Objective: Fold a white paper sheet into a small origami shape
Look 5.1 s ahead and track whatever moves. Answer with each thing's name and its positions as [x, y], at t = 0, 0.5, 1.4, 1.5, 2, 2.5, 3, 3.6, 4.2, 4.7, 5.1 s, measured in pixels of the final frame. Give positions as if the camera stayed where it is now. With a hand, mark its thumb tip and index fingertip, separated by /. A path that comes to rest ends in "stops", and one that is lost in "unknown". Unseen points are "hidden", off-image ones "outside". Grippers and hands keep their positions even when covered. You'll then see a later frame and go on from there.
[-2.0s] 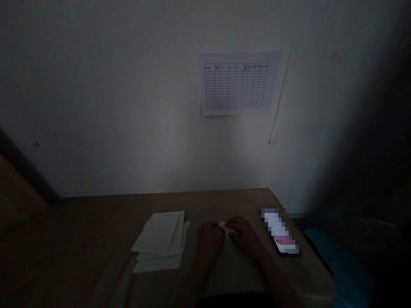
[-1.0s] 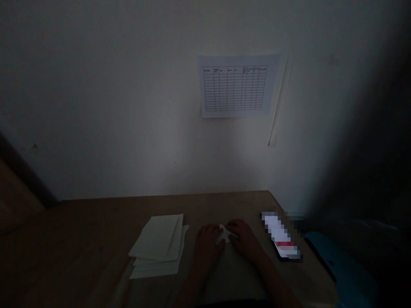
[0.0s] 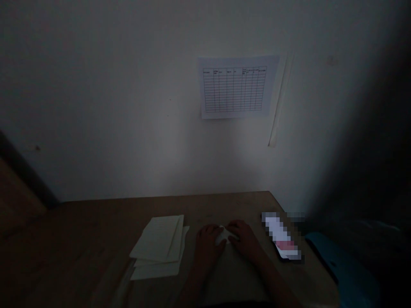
right hand: [231, 239]/[225, 229] [232, 239]/[224, 227] [232, 234]/[226, 230] [232, 234]/[226, 230] [233, 235]/[225, 228] [235, 233]/[225, 227] [233, 232]/[225, 226] [237, 240]/[232, 232] [243, 245]/[239, 238] [246, 247]/[243, 241] [245, 236]/[242, 231]

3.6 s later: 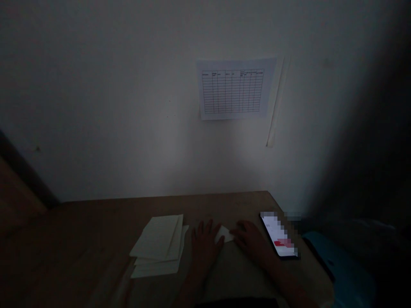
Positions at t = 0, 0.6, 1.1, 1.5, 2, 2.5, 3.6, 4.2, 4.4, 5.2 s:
left hand: [222, 237]/[220, 224] [221, 238]/[220, 224] [222, 237]/[220, 224] [218, 238]/[218, 230] [219, 241]/[217, 232] [222, 243]/[223, 241] [225, 244]/[224, 231] [224, 243]/[224, 233] [221, 238]/[223, 231] [211, 221]/[214, 215]
right hand: [236, 239]/[232, 232] [242, 244]/[238, 238] [245, 246]/[242, 240] [244, 235]/[241, 231] [233, 241]/[227, 232] [238, 232]/[228, 230] [234, 241]/[229, 237] [234, 242]/[229, 239] [234, 242]/[228, 238] [232, 239]/[227, 235]

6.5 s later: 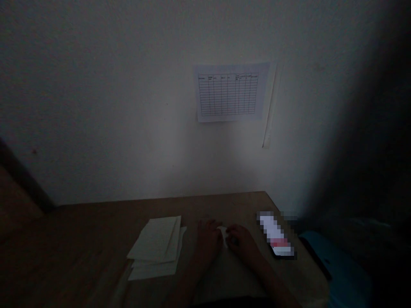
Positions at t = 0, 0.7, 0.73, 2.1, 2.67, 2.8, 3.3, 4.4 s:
left hand: [220, 237]/[224, 237] [222, 244]/[225, 242] [222, 243]/[225, 242] [211, 225]/[213, 222] [225, 241]/[221, 227] [223, 239]/[221, 227] [217, 233]/[219, 228] [222, 239]/[222, 229]
right hand: [230, 241]/[225, 237] [237, 243]/[227, 239] [237, 243]/[227, 239] [240, 247]/[228, 237] [237, 241]/[231, 228] [236, 241]/[231, 228] [238, 242]/[229, 229] [235, 240]/[232, 227]

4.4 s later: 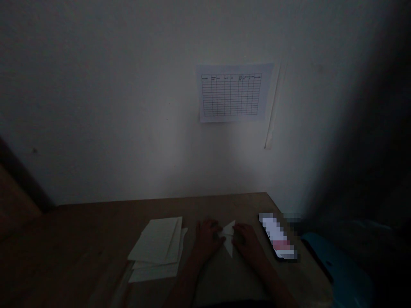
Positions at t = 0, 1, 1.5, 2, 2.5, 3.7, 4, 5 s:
small folded white paper: [229, 236] [229, 239] [230, 239] [228, 239] [228, 238] [225, 231] [221, 230] [222, 234]
left hand: [223, 240]/[223, 231] [220, 238]/[224, 233] [221, 236]/[224, 233] [219, 234]/[222, 231] [226, 243]/[226, 232] [217, 239]/[220, 238] [215, 235]/[219, 236] [216, 235]/[219, 226]
right hand: [237, 242]/[233, 228] [237, 239]/[233, 228] [236, 240]/[232, 229] [236, 240]/[232, 230] [238, 240]/[230, 231] [238, 237]/[236, 227] [235, 231]/[238, 218] [225, 234]/[223, 220]

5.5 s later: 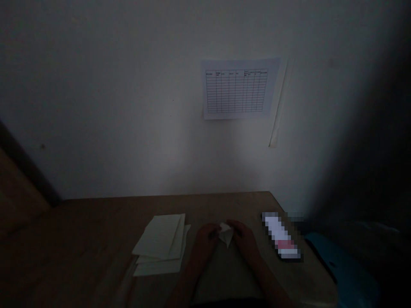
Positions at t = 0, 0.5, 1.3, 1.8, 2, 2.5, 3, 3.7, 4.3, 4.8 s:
left hand: [215, 235]/[221, 229] [212, 241]/[221, 231] [222, 242]/[224, 226] [218, 234]/[222, 222] [218, 234]/[221, 223] [217, 240]/[218, 230] [210, 246]/[212, 239] [220, 235]/[221, 224] stops
right hand: [235, 233]/[228, 222] [237, 237]/[229, 234] [233, 235]/[227, 226] [233, 236]/[224, 225] [233, 237]/[222, 225] [232, 236]/[224, 224] [233, 236]/[224, 224] [234, 237]/[226, 226] [243, 243]/[235, 233] [232, 235]/[228, 222]

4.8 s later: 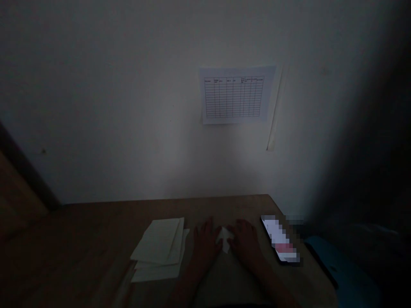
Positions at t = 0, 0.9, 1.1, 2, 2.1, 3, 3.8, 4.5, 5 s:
small folded white paper: [225, 239] [223, 242] [224, 244] [226, 237] [227, 236] [228, 236] [228, 234] [233, 230] [227, 239]
left hand: [221, 239]/[220, 227] [210, 254]/[215, 243] [212, 258]/[217, 248] [217, 248]/[222, 235] [220, 240]/[223, 230] [222, 238]/[223, 227] [220, 236]/[221, 226] [217, 234]/[216, 224] [221, 240]/[223, 228]
right hand: [232, 239]/[228, 226] [229, 235]/[225, 228] [229, 234]/[225, 228] [235, 234]/[229, 224] [237, 235]/[228, 223] [242, 240]/[236, 232] [232, 239]/[233, 228] [232, 237]/[230, 230] [236, 237]/[228, 228]

